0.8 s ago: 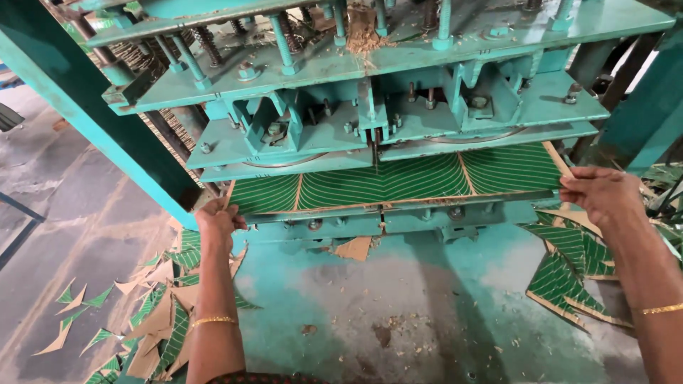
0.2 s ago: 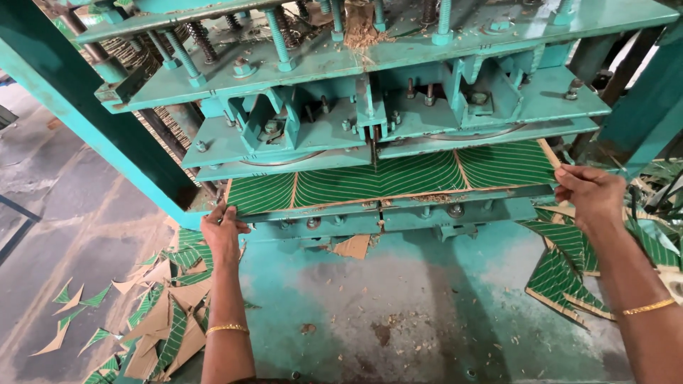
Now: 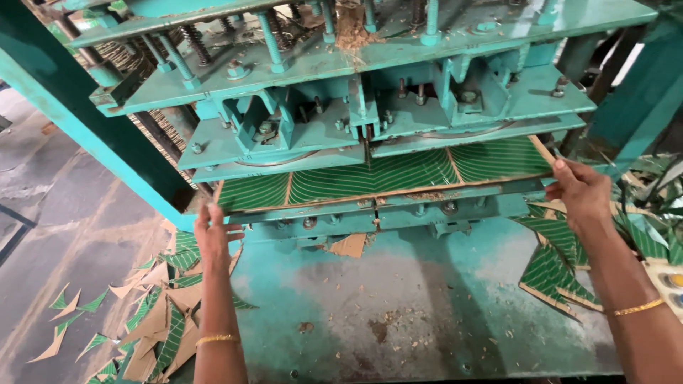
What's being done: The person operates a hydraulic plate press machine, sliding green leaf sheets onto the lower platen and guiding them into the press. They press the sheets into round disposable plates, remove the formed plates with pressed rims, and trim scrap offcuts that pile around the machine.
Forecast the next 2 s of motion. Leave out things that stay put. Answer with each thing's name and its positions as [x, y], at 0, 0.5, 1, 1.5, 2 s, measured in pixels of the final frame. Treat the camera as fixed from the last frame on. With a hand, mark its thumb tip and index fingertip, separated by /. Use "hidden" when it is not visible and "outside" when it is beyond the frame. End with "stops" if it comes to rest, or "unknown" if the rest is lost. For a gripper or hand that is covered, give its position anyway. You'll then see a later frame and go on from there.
left hand: [218, 207]/[212, 202] [324, 323]/[303, 308] [303, 339]/[281, 321] [304, 336]/[282, 317] [394, 330]/[368, 298]
right hand: [556, 164]/[554, 160] [654, 303]/outside [651, 313]/outside [658, 311]/outside [670, 320]/outside

